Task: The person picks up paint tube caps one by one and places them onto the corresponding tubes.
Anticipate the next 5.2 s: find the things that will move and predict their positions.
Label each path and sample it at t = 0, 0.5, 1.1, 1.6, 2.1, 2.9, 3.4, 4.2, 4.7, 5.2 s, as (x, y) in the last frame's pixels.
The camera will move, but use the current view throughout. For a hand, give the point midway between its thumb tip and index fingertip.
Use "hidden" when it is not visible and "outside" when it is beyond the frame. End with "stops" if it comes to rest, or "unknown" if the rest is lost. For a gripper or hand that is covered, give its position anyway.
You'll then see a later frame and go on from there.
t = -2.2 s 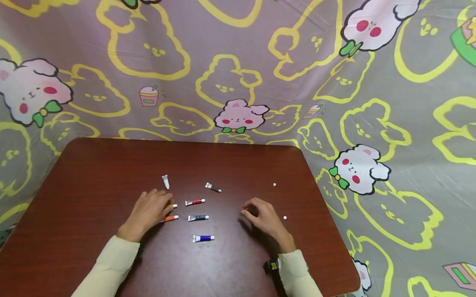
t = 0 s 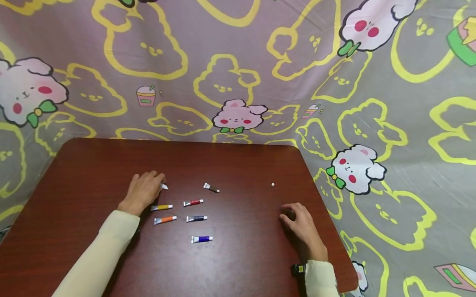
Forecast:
white paint tube: (164, 186) (164, 186) (168, 185) (182, 189) (192, 193) (199, 195) (204, 199) (208, 203) stops
small white tube cap: hidden (285, 215) (281, 213) (263, 208) (247, 204) (237, 203) (230, 204) (222, 205) (219, 205) (216, 204)
left hand: (161, 186) (160, 187) (165, 185) (178, 191) (188, 194) (196, 196) (202, 200) (206, 203) stops
right hand: (282, 212) (283, 216) (279, 214) (261, 210) (246, 206) (235, 204) (228, 205) (219, 207) (215, 207) (214, 207)

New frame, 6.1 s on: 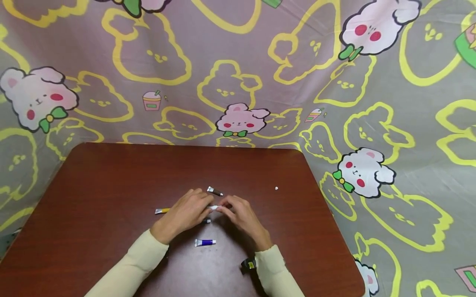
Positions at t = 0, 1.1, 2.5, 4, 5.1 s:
white paint tube: (213, 207) (216, 207) (216, 209) (220, 214) (228, 222)
small white tube cap: (218, 207) (224, 206) (222, 209) (226, 214) (234, 223)
left hand: (211, 208) (216, 209) (216, 210) (217, 214) (225, 223)
right hand: (218, 209) (221, 206) (222, 211) (238, 201) (255, 193)

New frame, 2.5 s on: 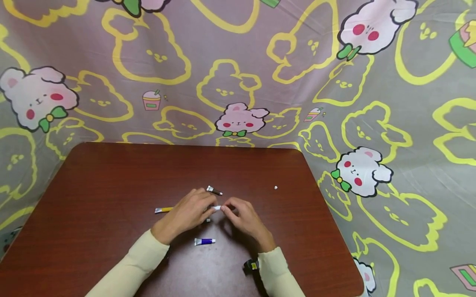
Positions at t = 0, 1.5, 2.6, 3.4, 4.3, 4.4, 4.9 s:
white paint tube: (216, 208) (220, 213) (228, 221) stops
small white tube cap: (221, 208) (226, 213) (233, 222) (235, 226) stops
left hand: (216, 209) (216, 214) (225, 222) (226, 225) (227, 222) (226, 220) (225, 212)
right hand: (222, 210) (237, 201) (254, 192) (266, 184) (275, 184) stops

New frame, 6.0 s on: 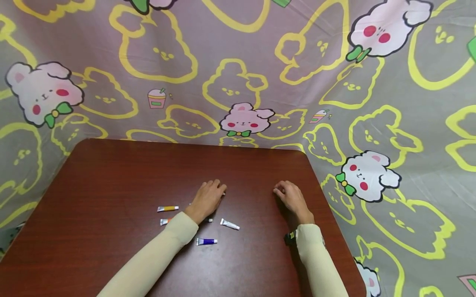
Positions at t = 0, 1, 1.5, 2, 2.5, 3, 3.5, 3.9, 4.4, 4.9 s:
small white tube cap: hidden hidden (256, 190) (249, 192) (242, 194) (235, 196) stops
right hand: (274, 191) (264, 189) (254, 192) (247, 193) (240, 196) (233, 198) stops

